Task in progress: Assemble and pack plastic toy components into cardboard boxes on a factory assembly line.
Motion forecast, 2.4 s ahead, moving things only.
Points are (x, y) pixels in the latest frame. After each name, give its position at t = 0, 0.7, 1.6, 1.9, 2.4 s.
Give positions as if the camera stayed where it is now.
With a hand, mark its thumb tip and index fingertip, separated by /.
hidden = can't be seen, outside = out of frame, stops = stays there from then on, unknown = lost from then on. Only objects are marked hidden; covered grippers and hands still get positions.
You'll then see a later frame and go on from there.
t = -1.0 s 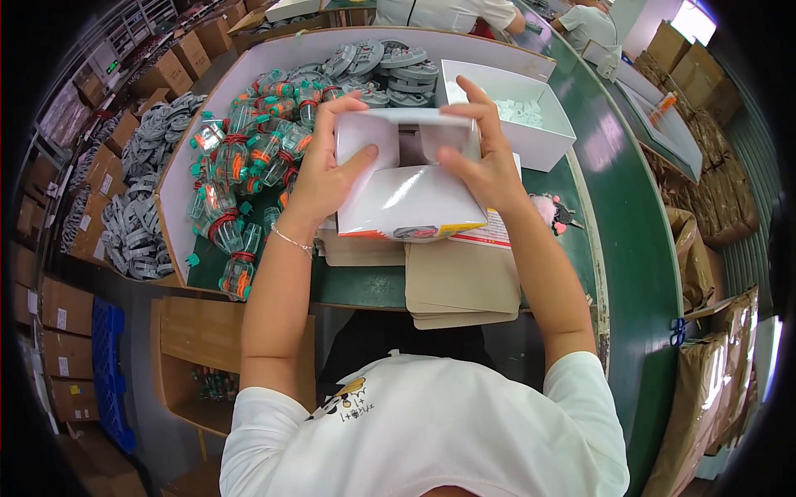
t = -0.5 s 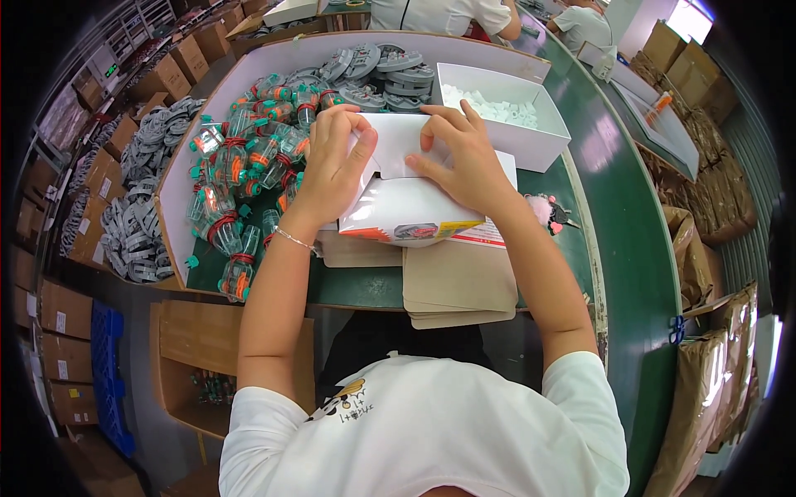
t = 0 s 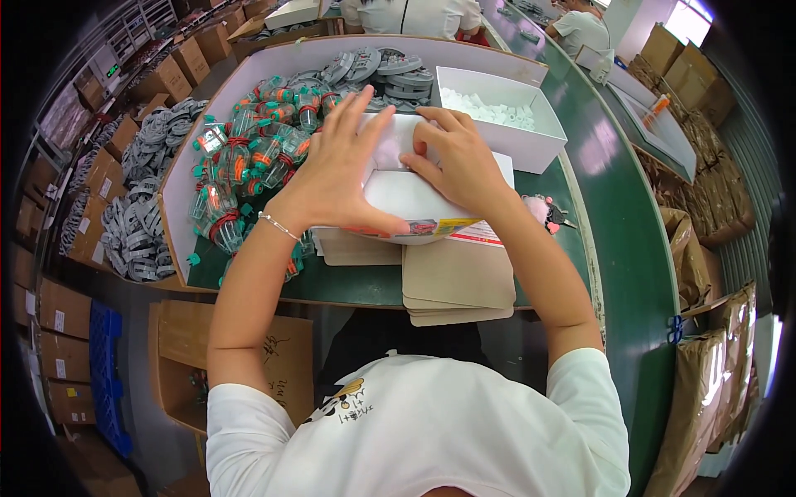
printed cardboard toy box: (408, 181) (374, 83) (433, 171) (431, 170) (429, 162)
left hand: (400, 218)/(395, 111) (425, 198)/(333, 101) (411, 232)/(417, 211) (412, 228)/(416, 220) (323, 90)/(318, 76)
right hand: (412, 159)/(426, 149) (472, 168)/(476, 126) (451, 227)/(433, 206) (447, 228)/(440, 221) (455, 212)/(452, 198)

